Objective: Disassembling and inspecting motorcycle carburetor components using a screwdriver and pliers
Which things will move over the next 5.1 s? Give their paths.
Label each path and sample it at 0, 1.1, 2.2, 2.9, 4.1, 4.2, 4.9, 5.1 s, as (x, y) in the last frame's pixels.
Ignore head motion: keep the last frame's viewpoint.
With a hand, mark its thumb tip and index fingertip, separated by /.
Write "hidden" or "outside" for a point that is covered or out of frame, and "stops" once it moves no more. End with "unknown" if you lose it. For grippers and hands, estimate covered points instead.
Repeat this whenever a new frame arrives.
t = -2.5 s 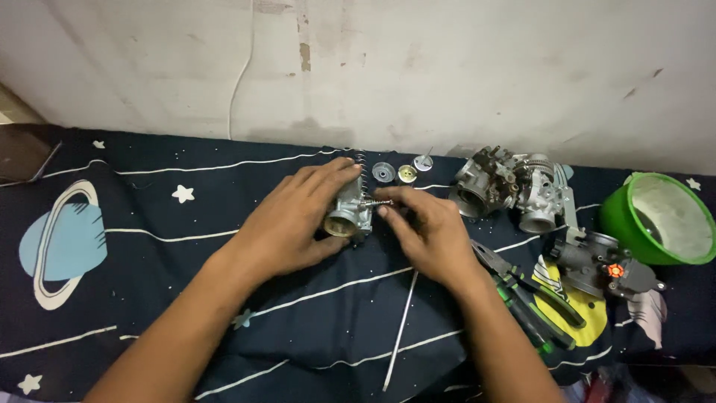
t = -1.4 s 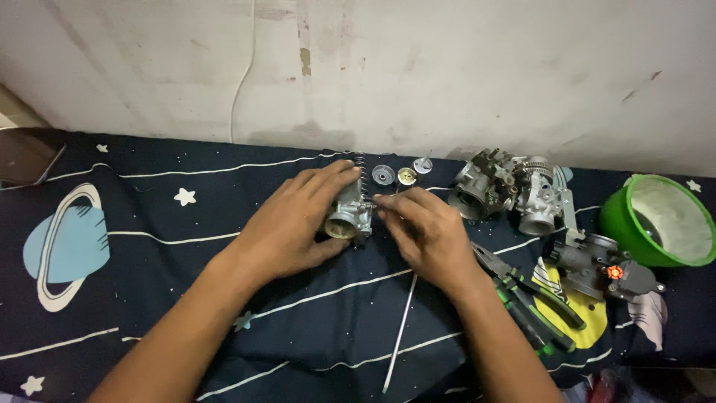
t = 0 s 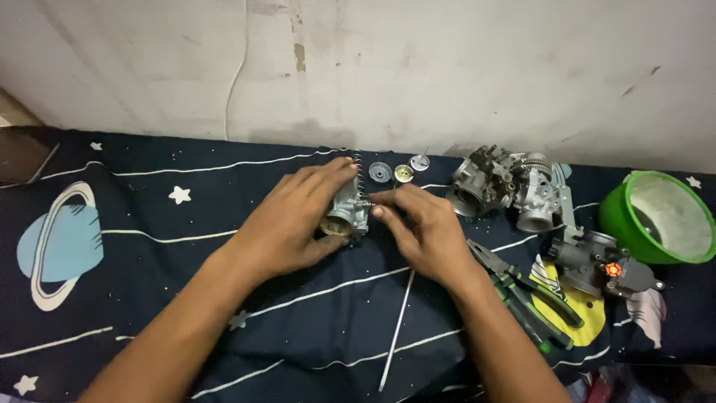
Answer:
small silver carburetor body: (343, 210) (345, 212) (342, 211) (345, 210) (349, 211) (350, 212) (363, 215) (363, 218)
adjustment screw with small spring: (367, 203) (366, 204) (372, 203) (371, 204) (374, 197) (374, 197) (386, 200) (384, 200)
left hand: (340, 243)/(356, 170) (339, 244)/(354, 174) (338, 242)/(355, 171) (340, 241)/(353, 171) (333, 247)/(345, 171) (336, 248)/(347, 172) (364, 253)/(371, 177) (358, 262)/(370, 180)
right hand: (376, 207)/(368, 202) (374, 199)/(370, 206) (383, 211)/(379, 199) (380, 207)/(380, 202) (380, 189)/(375, 198) (380, 188)/(376, 195) (382, 189)/(380, 189) (379, 188)/(373, 184)

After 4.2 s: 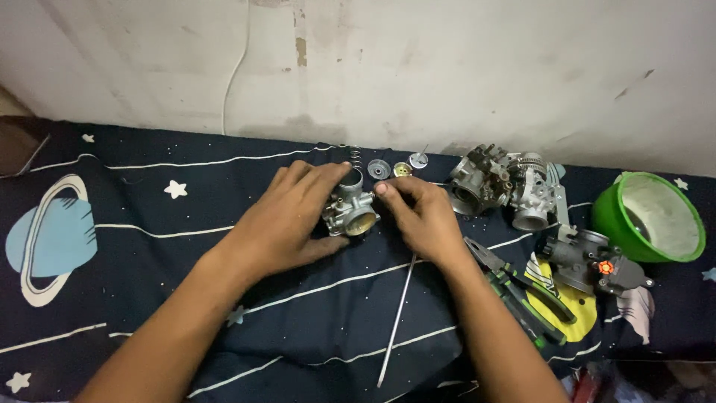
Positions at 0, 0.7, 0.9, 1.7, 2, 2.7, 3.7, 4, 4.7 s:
small silver carburetor body: (350, 208) (364, 211) (363, 214) (353, 217) (352, 220) (343, 220) (339, 206) stops
adjustment screw with small spring: (374, 194) (385, 196) (383, 197) (389, 191) (386, 192) (382, 193) (378, 199) (375, 203) (364, 204)
left hand: (336, 244)/(348, 168) (364, 249)/(373, 173) (358, 258)/(371, 176) (338, 256)/(360, 173) (346, 255)/(358, 170) (321, 250)/(339, 194) (353, 240)/(328, 175) stops
right hand: (380, 185)/(376, 192) (382, 185)/(380, 186) (379, 184)/(373, 181) (403, 174)/(389, 186) (398, 175)/(386, 185) (386, 185)/(381, 181) (382, 210)/(377, 189) (383, 210)/(375, 191) (372, 216)/(368, 193)

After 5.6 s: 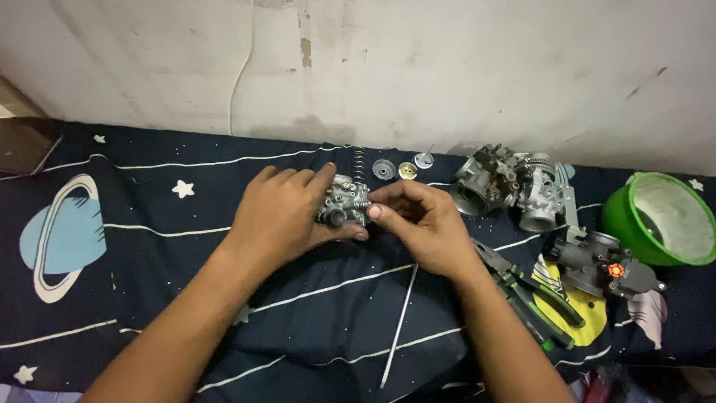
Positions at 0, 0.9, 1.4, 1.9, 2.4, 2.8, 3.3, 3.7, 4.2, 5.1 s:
left hand: (357, 237)/(333, 174) (360, 253)/(334, 186) (350, 249)/(330, 182) (348, 243)/(328, 184) (350, 245)/(332, 184) (351, 250)/(337, 187) (348, 251)/(335, 188) (351, 248)/(338, 184) (351, 249)/(345, 183) (350, 245)/(344, 179)
right hand: (367, 208)/(368, 198) (374, 201)/(382, 223) (375, 198)/(383, 221) (368, 213)/(371, 201) (369, 210)/(373, 209) (372, 205)/(383, 224) (375, 206)/(384, 213) (373, 214)/(377, 212) (373, 208)/(382, 226) (374, 221)/(377, 207)

